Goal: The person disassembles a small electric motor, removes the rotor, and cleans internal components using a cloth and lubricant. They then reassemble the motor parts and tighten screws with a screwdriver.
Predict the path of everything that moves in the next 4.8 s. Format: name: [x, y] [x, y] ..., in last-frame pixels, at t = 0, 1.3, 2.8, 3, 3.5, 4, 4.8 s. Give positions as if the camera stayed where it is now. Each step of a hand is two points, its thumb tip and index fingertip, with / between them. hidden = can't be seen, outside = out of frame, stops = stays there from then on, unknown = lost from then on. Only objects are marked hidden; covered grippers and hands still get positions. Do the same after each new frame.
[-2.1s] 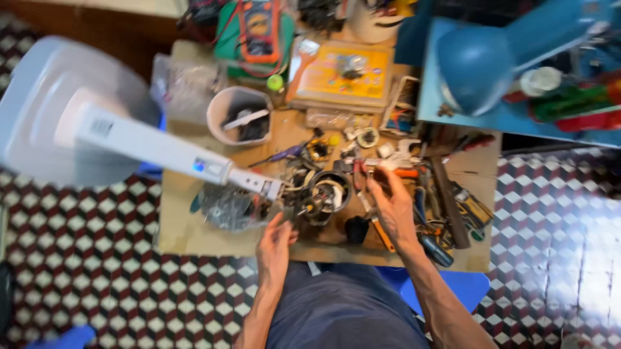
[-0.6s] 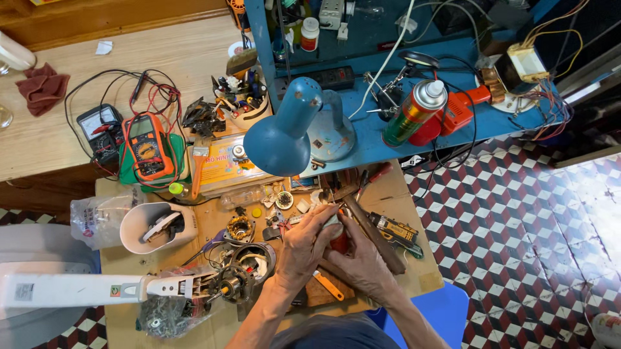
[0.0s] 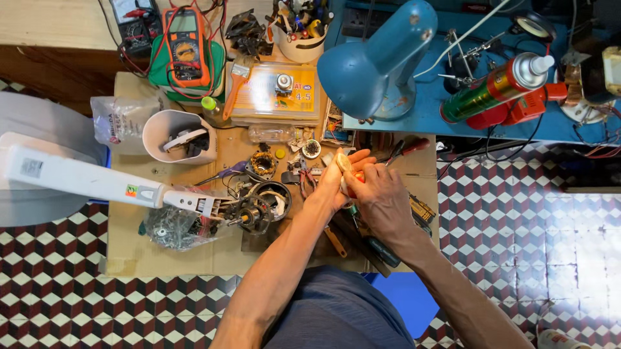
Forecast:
small red bottle with white flip cap: [353, 177] [363, 165] [423, 110] stops
handful of small metal bushings: hidden [338, 167] [329, 156] [327, 154] [327, 154] [329, 156] [332, 158]
left hand: [338, 147]/[368, 152] [331, 134]/[356, 125] [311, 134]/[338, 119] [305, 132]/[334, 115] [304, 133]/[334, 115] [305, 135]/[335, 118] [311, 140]/[336, 122]
right hand: [363, 190]/[346, 167] [354, 181]/[370, 148] [333, 173]/[341, 165] [327, 166]/[334, 158] [325, 170]/[330, 161] [329, 168]/[331, 163] [336, 165]/[339, 165]

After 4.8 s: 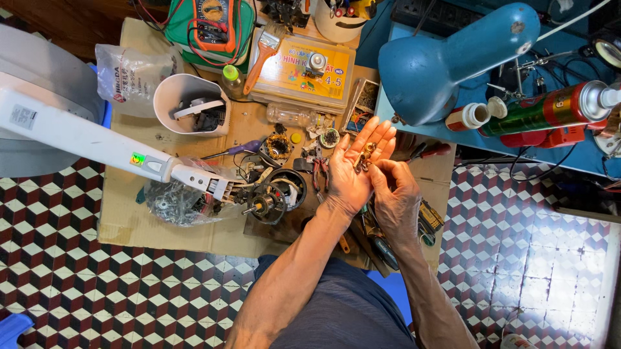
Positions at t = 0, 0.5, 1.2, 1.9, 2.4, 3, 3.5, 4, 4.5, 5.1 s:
handful of small metal bushings: [365, 157] [364, 154] [359, 140] [359, 137] [358, 140] [360, 140] [360, 140] [362, 138] [366, 139] [367, 140]
left hand: [346, 134]/[376, 118] [346, 130]/[376, 116] [342, 114]/[372, 103] [338, 109]/[374, 99] [337, 111]/[372, 101] [338, 111]/[375, 101] [335, 110]/[375, 101] [337, 111]/[377, 103] [340, 110]/[384, 103] [338, 111]/[383, 103]
right hand: [374, 168]/[376, 167] [381, 171]/[385, 174] [382, 143]/[377, 143] [386, 139]/[382, 133] [387, 140]/[382, 136] [394, 140]/[387, 138] [380, 148]/[380, 142] [362, 153]/[367, 144] [368, 151]/[371, 143] [373, 154]/[379, 148]

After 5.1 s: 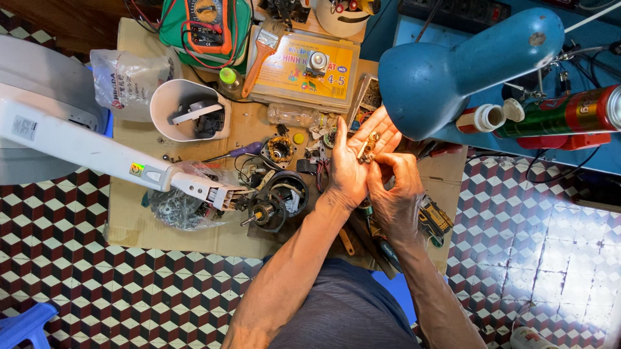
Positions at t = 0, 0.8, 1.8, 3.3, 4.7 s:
small red bottle with white flip cap: [478, 119] [478, 119] [478, 119] [478, 119] [383, 195]
handful of small metal bushings: [369, 147] [366, 149] [361, 146] hidden [350, 169]
left hand: [337, 117]/[386, 107] [333, 118]/[381, 107] [328, 116]/[377, 107] [372, 137]/[381, 141] [337, 144]/[348, 145]
right hand: [373, 165]/[380, 159] [376, 165]/[378, 157] [386, 169]/[385, 159] [454, 153]/[481, 144] [365, 199]/[395, 179]

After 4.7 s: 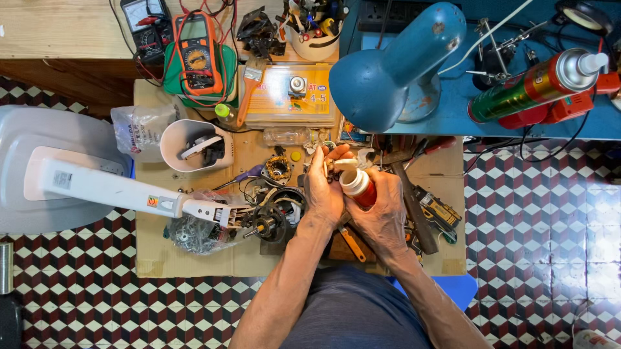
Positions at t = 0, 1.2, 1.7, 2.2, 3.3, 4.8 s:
small red bottle with white flip cap: [359, 188] [340, 191] [331, 195] [322, 199] [463, 116] [451, 97]
handful of small metal bushings: [332, 171] [319, 173] [312, 182] hidden hidden hidden
left hand: [316, 149]/[327, 149] [300, 146]/[316, 148] [289, 152]/[305, 155] [291, 167]/[306, 168] [247, 171]/[252, 171] [312, 205]/[312, 201]
right hand: [345, 194]/[368, 171] [334, 205]/[353, 174] [319, 203]/[344, 175] [306, 205]/[333, 178] [445, 122]/[477, 105] [337, 153]/[332, 140]

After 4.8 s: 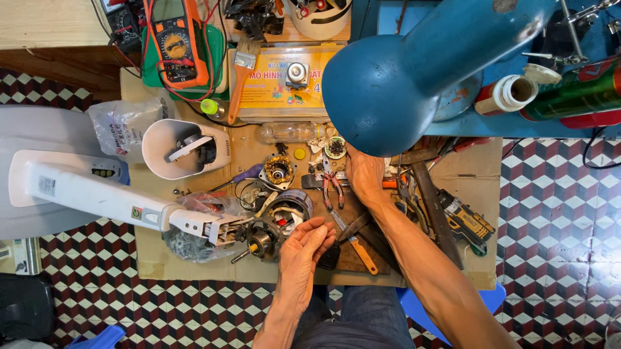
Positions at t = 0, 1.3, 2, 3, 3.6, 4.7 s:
crumpled white cloth: [385, 161] [385, 161] [385, 161] [385, 161] [388, 160] [373, 229]
left hand: [320, 230]/[321, 221] [325, 236]/[327, 229] [313, 245]/[316, 236] [319, 237]/[328, 241] [325, 246]/[331, 241] [351, 245]/[354, 235]
right hand: [352, 156]/[347, 141] [343, 151]/[349, 148] [348, 147]/[352, 153] [374, 192]/[370, 193] [354, 178]/[365, 178] [366, 236]/[364, 229]

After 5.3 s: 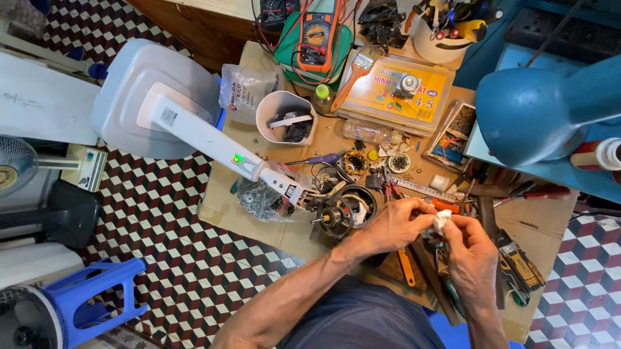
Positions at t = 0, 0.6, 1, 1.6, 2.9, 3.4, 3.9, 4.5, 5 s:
crumpled white cloth: [440, 222] [444, 214] [438, 232] [426, 249] [419, 235] [410, 239] [417, 231] [418, 211] [433, 192]
left hand: [432, 219]/[430, 215] [436, 213]/[437, 214] [431, 223]/[430, 222] [415, 243]/[413, 242] [416, 238]/[408, 217] [411, 231]/[404, 217] [416, 232]/[412, 218] [425, 234]/[422, 226] [429, 235]/[423, 228]
right hand: [449, 225]/[444, 223] [450, 217]/[443, 217] [446, 228]/[438, 227] [433, 245]/[428, 244] [434, 233]/[433, 226] [425, 237]/[415, 231] [427, 230]/[421, 224] [437, 233]/[433, 224] [441, 218]/[442, 204]

